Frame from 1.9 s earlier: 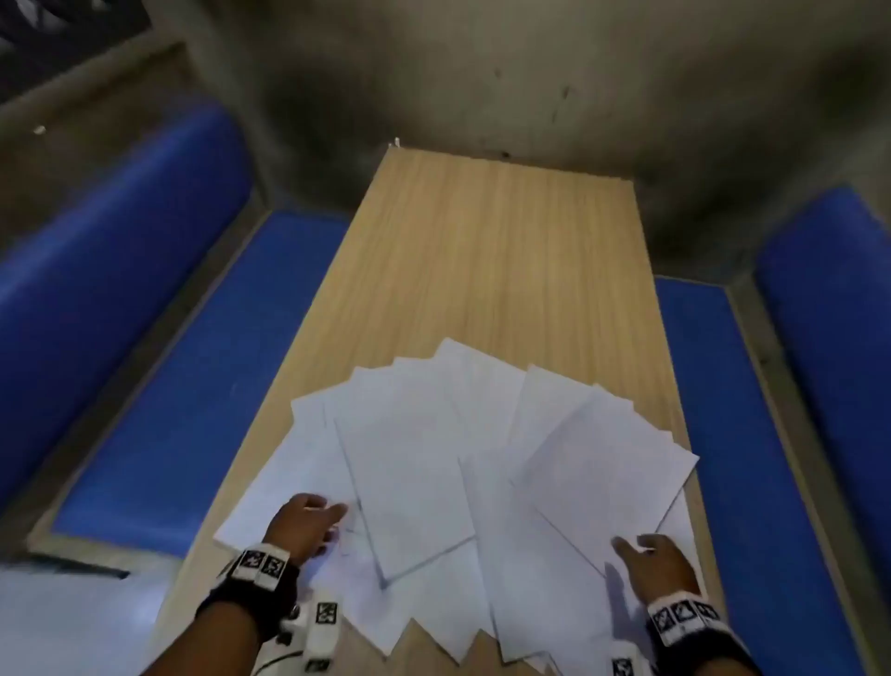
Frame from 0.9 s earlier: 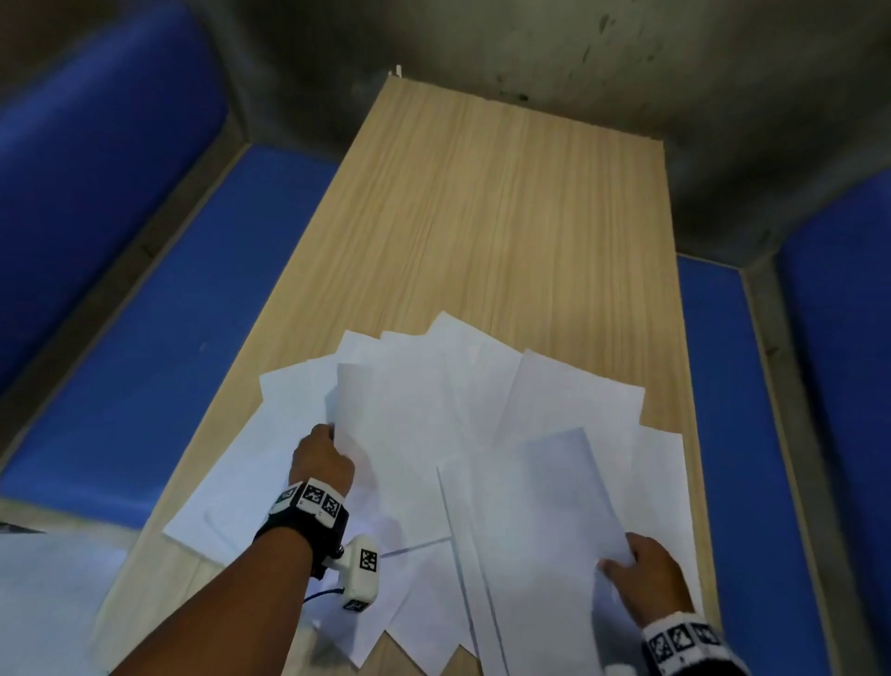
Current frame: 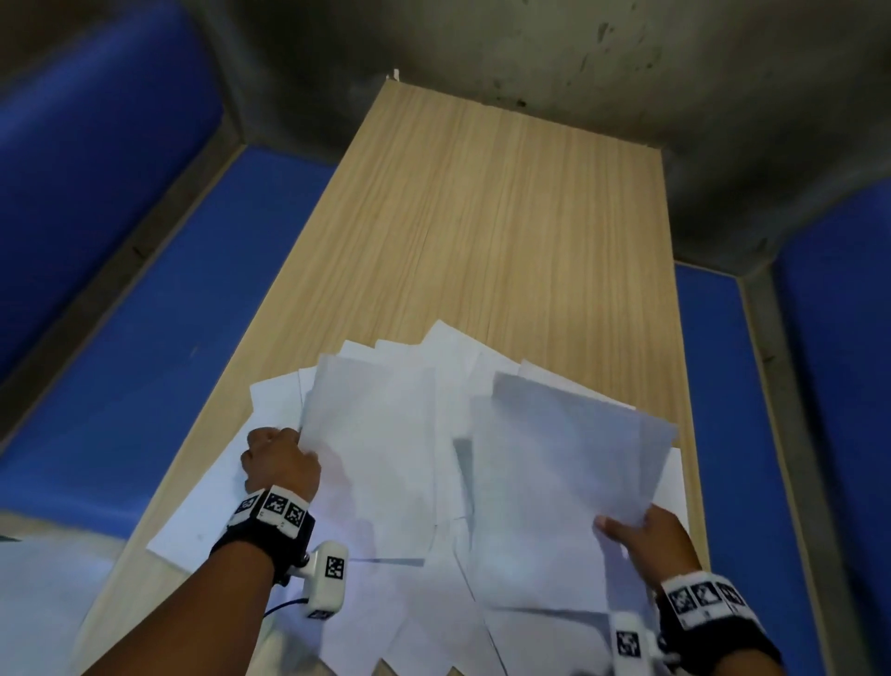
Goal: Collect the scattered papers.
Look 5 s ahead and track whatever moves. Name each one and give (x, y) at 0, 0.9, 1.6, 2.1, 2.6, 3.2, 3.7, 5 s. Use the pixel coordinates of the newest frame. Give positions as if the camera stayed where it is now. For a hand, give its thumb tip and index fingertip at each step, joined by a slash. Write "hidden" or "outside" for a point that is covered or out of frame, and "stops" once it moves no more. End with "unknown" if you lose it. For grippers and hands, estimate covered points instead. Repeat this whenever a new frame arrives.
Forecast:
white paper sheets: (452, 481) (396, 477) (233, 423) (288, 449) (460, 482) (446, 507) (415, 472) (461, 516)
left hand: (309, 460)/(296, 451) (303, 488)/(314, 447) (180, 479)/(169, 441) (239, 493)/(228, 462) (366, 532)/(361, 472) (378, 534)/(363, 491) (347, 507)/(340, 469) (418, 542)/(386, 490)
right hand: (600, 523)/(607, 505) (648, 471)/(668, 464) (607, 597)/(613, 578) (707, 635)/(698, 610) (557, 496)/(556, 464) (534, 539)/(538, 520) (539, 580)/(549, 564) (564, 471)/(583, 440)

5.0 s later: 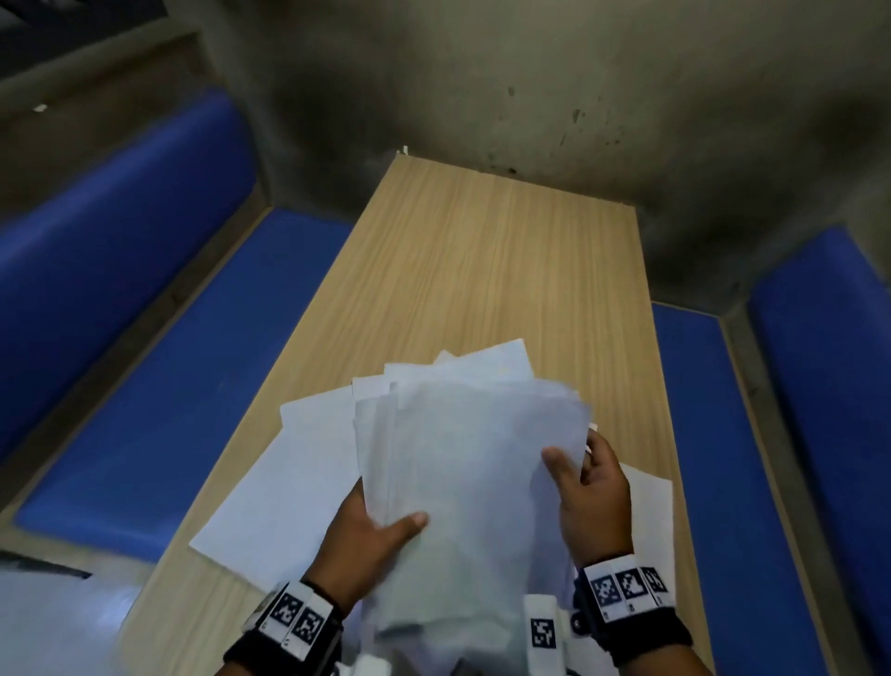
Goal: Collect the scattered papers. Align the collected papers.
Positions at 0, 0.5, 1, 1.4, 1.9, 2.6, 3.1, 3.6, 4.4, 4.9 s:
white paper sheets: (466, 495) (479, 499) (481, 525) (474, 496) (427, 463) (260, 466) (299, 457) (331, 467) (245, 453) (180, 443)
left hand: (431, 514)/(404, 474) (431, 517)/(422, 484) (438, 535)/(437, 499) (431, 518)/(425, 489) (373, 482)/(370, 483) (254, 503)/(239, 527) (291, 497)/(269, 529) (318, 513)/(304, 521) unknown
right hand: (549, 454)/(564, 429) (506, 537)/(526, 500) (496, 550)/(513, 527) (495, 509)/(517, 493) (464, 493)/(480, 464) (522, 478)/(530, 485) (551, 502)/(556, 505) (628, 612)/(671, 621) (498, 560)/(500, 525) (527, 566)/(521, 563)

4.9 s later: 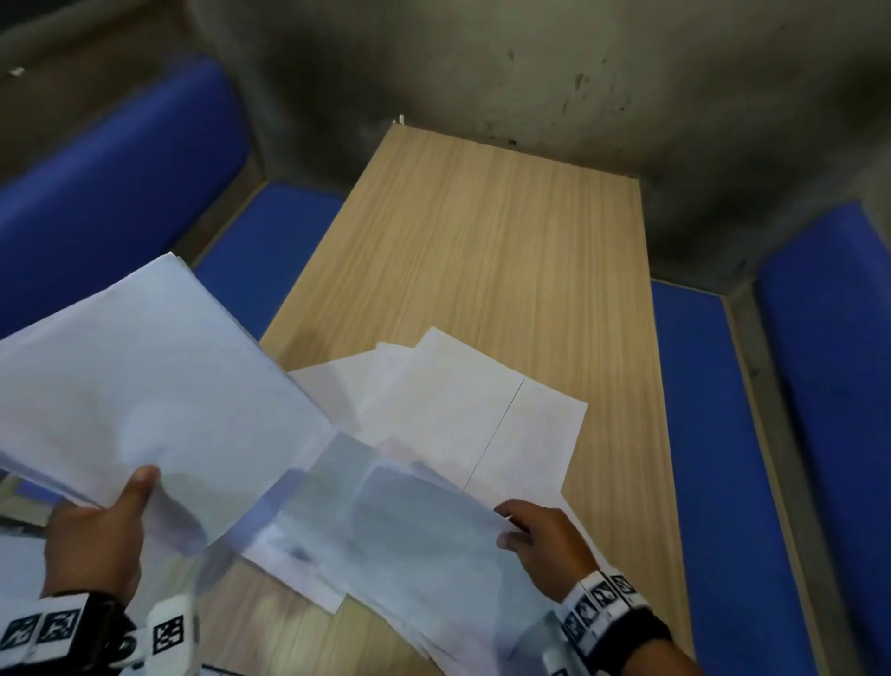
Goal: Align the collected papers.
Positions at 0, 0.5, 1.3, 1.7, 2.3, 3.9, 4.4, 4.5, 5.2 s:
white paper sheets: (153, 411) (424, 477) (454, 476) (444, 494) (377, 452) (283, 468) (253, 489) (253, 488) (255, 495)
left hand: (152, 462)/(151, 491) (340, 512)/(352, 489) (412, 491)/(399, 465) (393, 501)/(386, 483) (320, 466)/(315, 466) (254, 504)/(238, 489) (227, 521)/(206, 510) (225, 521)/(203, 510) (219, 532)/(207, 523)
right hand: (505, 538)/(498, 535) (498, 512)/(509, 486) (478, 511)/(496, 474) (490, 524)/(492, 520) (462, 493)/(467, 499) (571, 570)/(578, 545) (534, 473)/(562, 471) (524, 464)/(562, 473) (585, 415)/(591, 417)

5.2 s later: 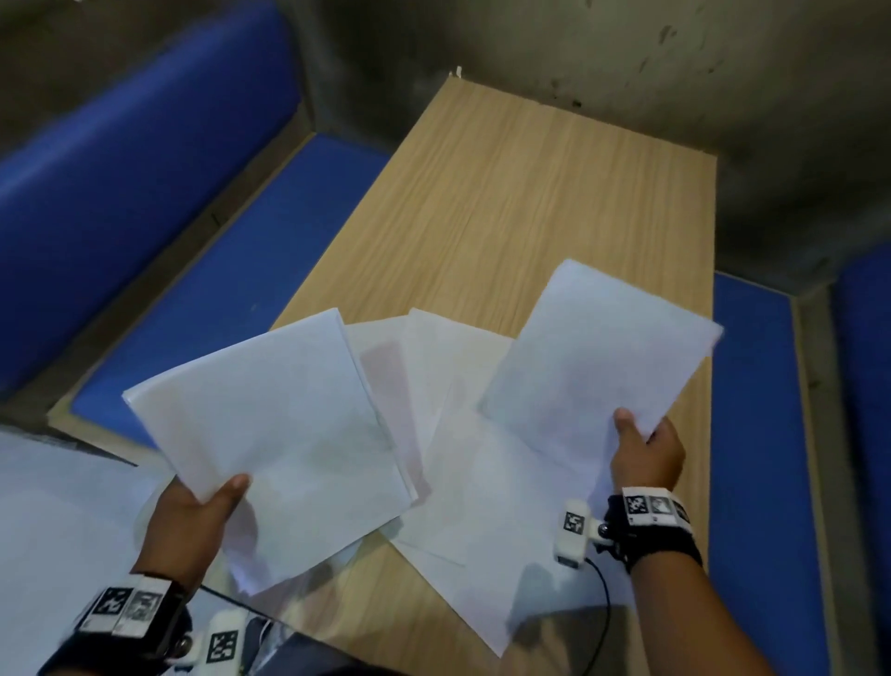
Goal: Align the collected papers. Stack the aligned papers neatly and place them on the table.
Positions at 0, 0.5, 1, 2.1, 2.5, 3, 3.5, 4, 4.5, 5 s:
white paper sheets: (278, 446) (289, 442) (263, 432) (257, 438) (256, 433) (263, 419) (407, 439) (460, 473) (490, 427) (468, 478)
left hand: (242, 477)/(232, 467) (254, 473)/(243, 459) (235, 462)/(220, 453) (226, 467)/(214, 460) (228, 461)/(216, 455) (228, 447)/(218, 438) (325, 435)/(320, 421) (398, 442)/(411, 428) (434, 447)/(417, 432) (427, 491)/(409, 439)
right hand: (623, 409)/(629, 411) (799, 420)/(820, 405) (526, 532)/(543, 512) (519, 546)/(545, 518) (534, 501)/(556, 499) (542, 468)/(549, 470) (521, 447)/(518, 421) (520, 454)/(521, 430) (511, 470)/(551, 423) (506, 495)/(525, 471)

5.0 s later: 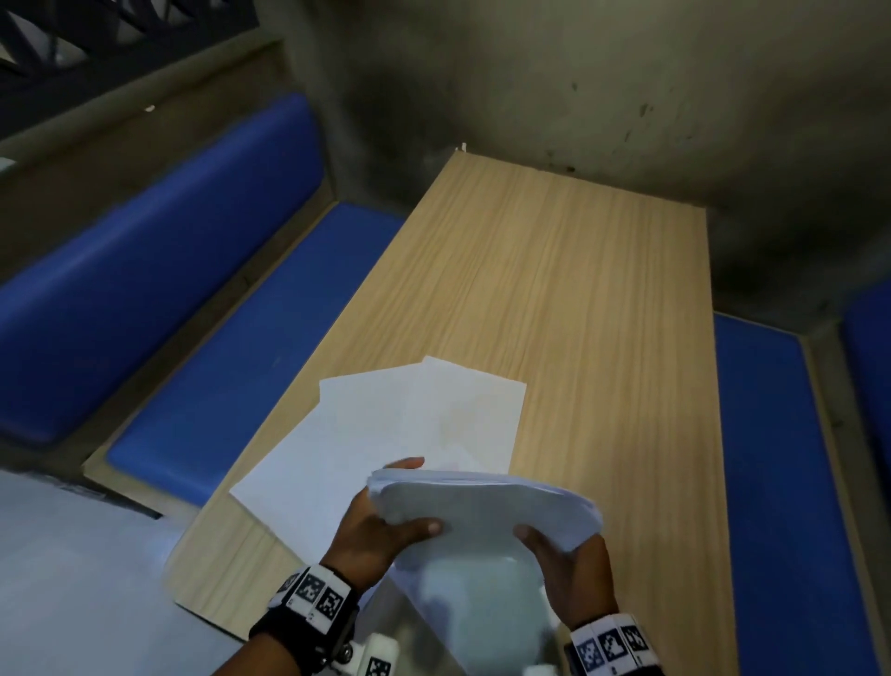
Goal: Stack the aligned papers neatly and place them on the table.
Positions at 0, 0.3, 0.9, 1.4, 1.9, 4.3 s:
white paper sheets: (480, 513) (466, 490) (192, 455) (190, 478) (203, 466) (509, 523)
left hand: (441, 525)/(423, 476) (408, 494)/(406, 467) (168, 476)/(162, 488) (173, 492)/(151, 505) (182, 483)/(167, 489) (395, 465)/(444, 487)
right hand: (518, 530)/(534, 504) (491, 511)/(505, 486) (479, 504)/(491, 505) (415, 457)/(446, 440) (464, 449)/(490, 458) (567, 547)/(593, 501)

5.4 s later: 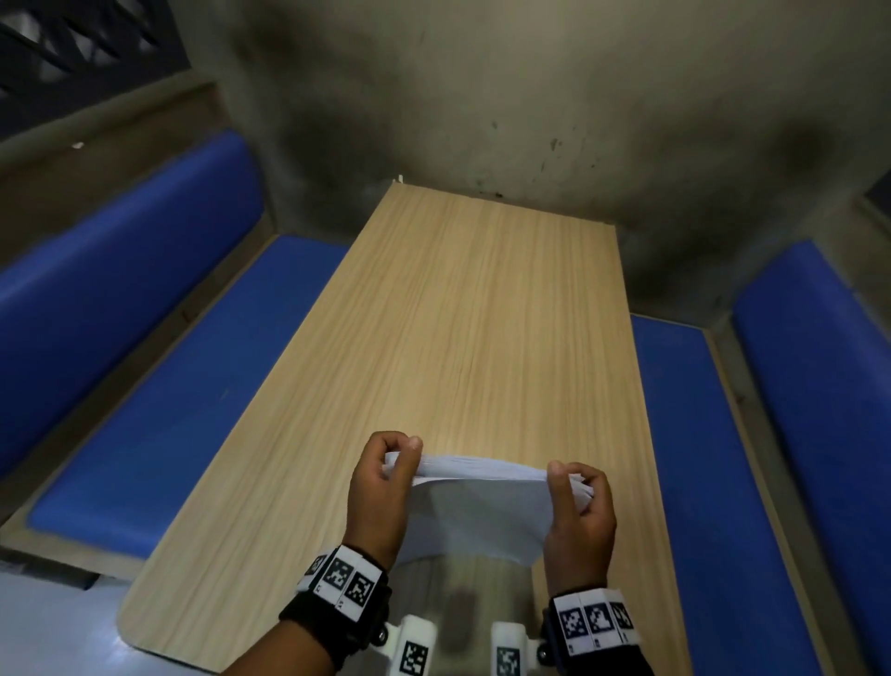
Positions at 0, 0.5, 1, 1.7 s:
white paper sheets: (480, 505) (484, 505) (482, 515) (457, 516)
left hand: (419, 440)/(417, 448) (450, 521)/(428, 471) (440, 535)/(429, 502) (418, 499)/(408, 485)
right hand: (546, 466)/(556, 473) (510, 534)/(532, 495) (510, 545)/(524, 523) (509, 538)/(506, 515)

